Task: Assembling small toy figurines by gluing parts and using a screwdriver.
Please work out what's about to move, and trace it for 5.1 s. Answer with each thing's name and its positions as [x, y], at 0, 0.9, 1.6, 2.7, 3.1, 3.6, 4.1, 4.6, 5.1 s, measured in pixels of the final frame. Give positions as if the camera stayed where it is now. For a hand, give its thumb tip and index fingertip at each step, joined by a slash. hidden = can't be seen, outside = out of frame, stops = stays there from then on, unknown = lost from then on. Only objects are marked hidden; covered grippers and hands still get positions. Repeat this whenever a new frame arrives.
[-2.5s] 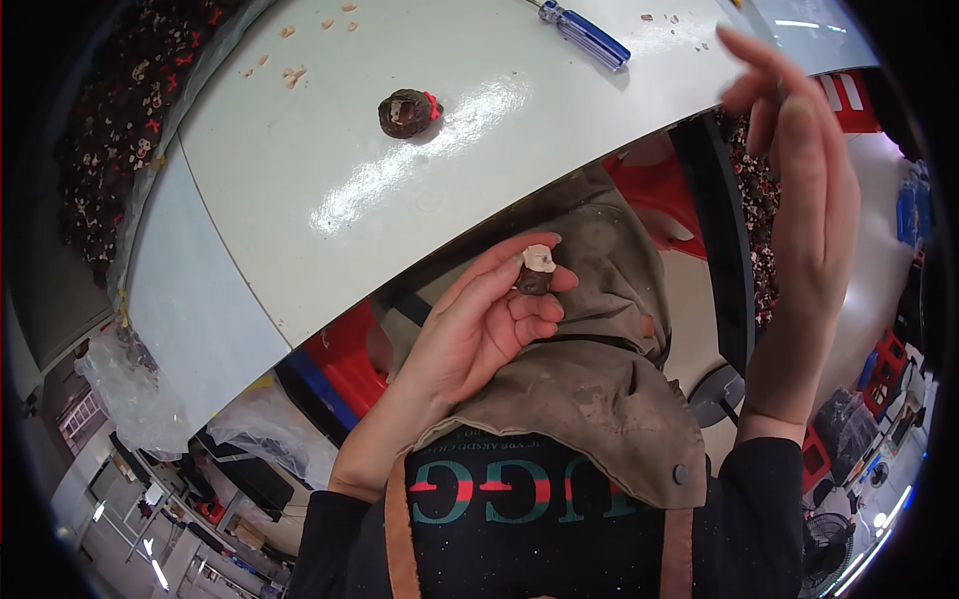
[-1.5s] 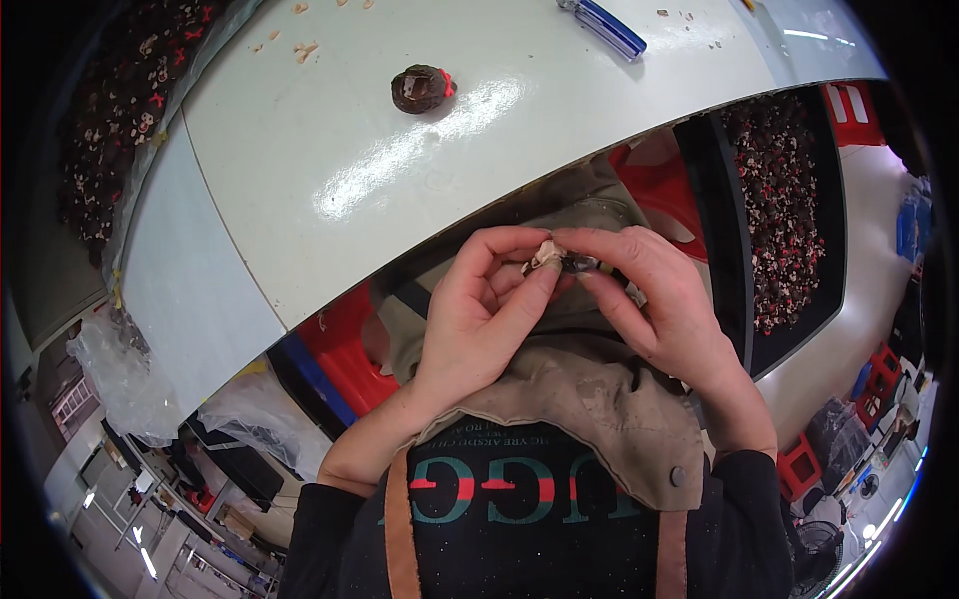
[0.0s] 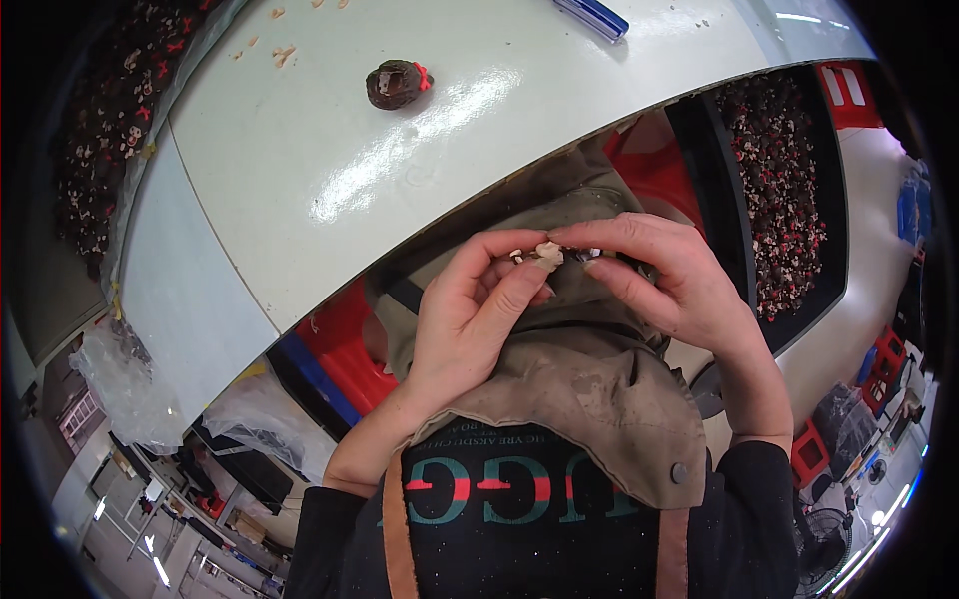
black utility knife: [607, 259] [610, 267] [763, 61] [652, 176] [611, 265] [596, 268] [579, 275] [640, 167] [700, 33]
left hand: [534, 271]/[537, 236] [533, 271]/[535, 240] [510, 277]/[526, 240] [516, 267]/[534, 220] [538, 281]/[546, 230] [536, 284]/[541, 231] [529, 280]/[539, 240] [532, 283]/[539, 244] [514, 266]/[535, 232]
right hand: [601, 270]/[569, 236] [588, 266]/[561, 235] [733, 50]/outside [678, 168]/[627, 138] [610, 272]/[576, 228] [601, 280]/[567, 243] [595, 285]/[566, 251] [589, 275]/[562, 247] outside

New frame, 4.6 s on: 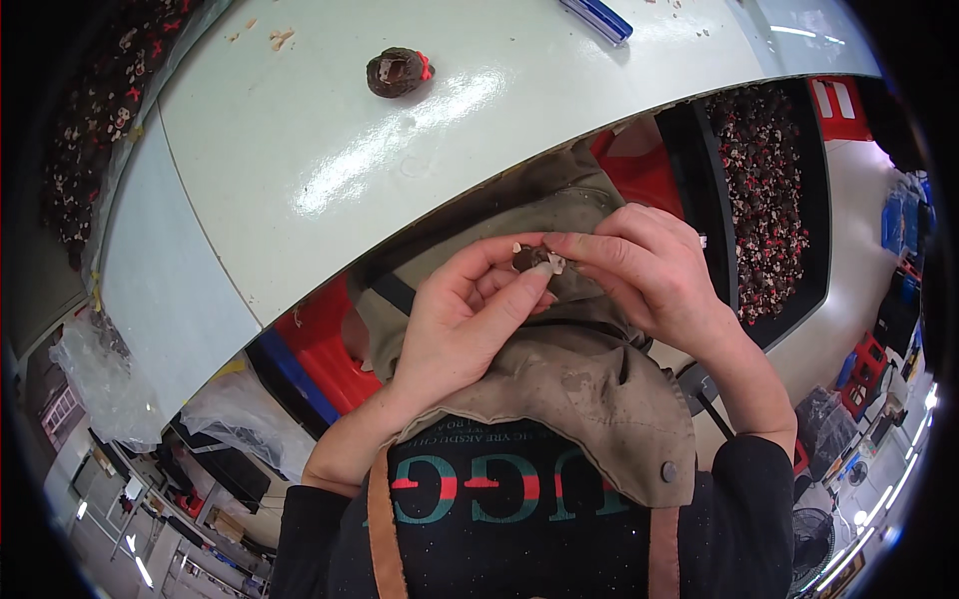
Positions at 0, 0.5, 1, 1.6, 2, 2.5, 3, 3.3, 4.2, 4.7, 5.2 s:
brown and beige toy figurine body: [536, 261] [531, 245] [521, 239] [524, 234] [521, 238] [526, 237] [534, 252] [535, 256] [539, 270] [531, 246] [501, 271]
black utility knife: [648, 168] [713, 48] outside outside outside [668, 170] [604, 251] [608, 254] [594, 266] [688, 83] hidden
left hand: [532, 276]/[539, 236] [515, 257]/[537, 222] [493, 251]/[517, 217] [499, 248]/[525, 215] [493, 254]/[517, 222] [498, 259]/[516, 216] [517, 288]/[522, 232] [523, 288]/[519, 233] [534, 306]/[526, 247] [525, 284]/[519, 222] [502, 293]/[506, 251]
right hand: [590, 270]/[564, 239] outside outside unknown

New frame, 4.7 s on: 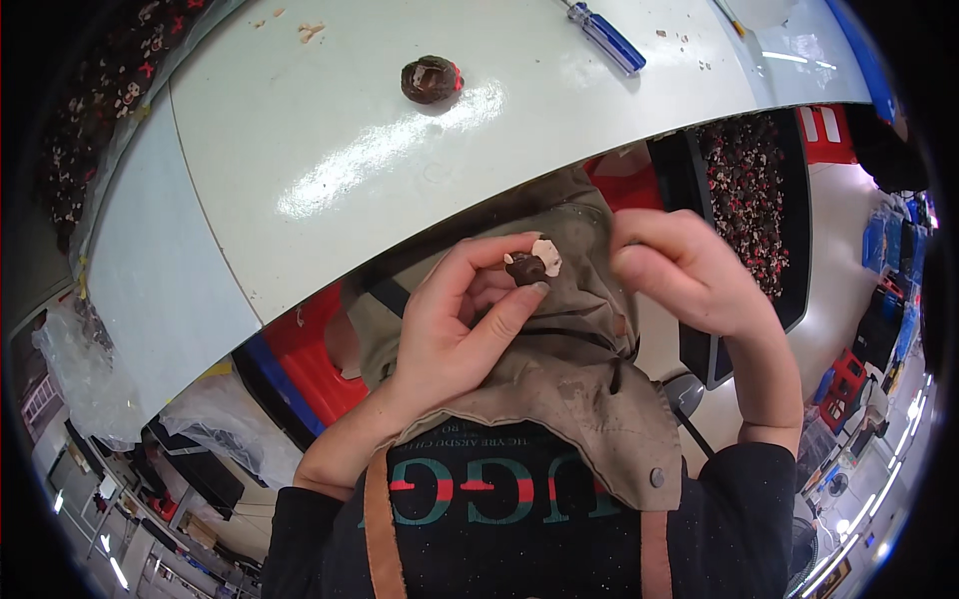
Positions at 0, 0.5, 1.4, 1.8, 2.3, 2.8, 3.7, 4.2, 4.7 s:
brown and beige toy figurine body: [533, 264] [505, 285] [371, 156] [302, 96] stops
brown toy hair piece with red bow: [430, 79] [430, 79] [495, 220] [527, 299] [489, 274] [514, 271] [521, 284] [522, 285] [516, 273]
black utility knife: [693, 123] outside outside [710, 21] stops
white glue bottle with blue nozzle: [761, 10] [761, 10] [761, 10] outside [827, 62] [742, 299] [673, 291] stops
left hand: [534, 298]/[532, 241] [514, 305]/[518, 266] [411, 117]/[454, 30] [556, 359]/[570, 230] [428, 266]/[482, 244] [451, 272]/[506, 236] [463, 291]/[512, 251] [463, 292]/[512, 251] [468, 292]/[492, 240]

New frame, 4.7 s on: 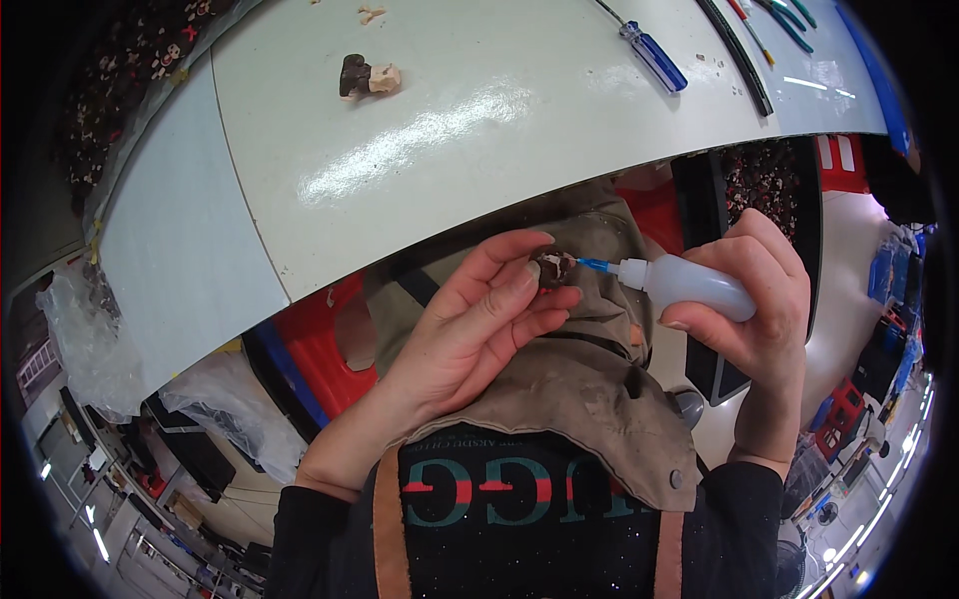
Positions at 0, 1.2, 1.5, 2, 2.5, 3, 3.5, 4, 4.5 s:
left hand: [519, 276]/[539, 231] [536, 284]/[537, 228] [533, 282]/[535, 225] [533, 286]/[535, 227] [510, 266]/[536, 220] [516, 252]/[555, 229] [522, 254]/[563, 231] [528, 265]/[556, 234] [528, 263]/[557, 231]
right hand: [658, 329]/[702, 264] [655, 329]/[700, 270] [648, 341]/[693, 273] [649, 329]/[697, 271] [655, 355]/[699, 262] [655, 351]/[699, 264] [659, 350]/[703, 267] [660, 349]/[701, 266] [665, 340]/[707, 257]

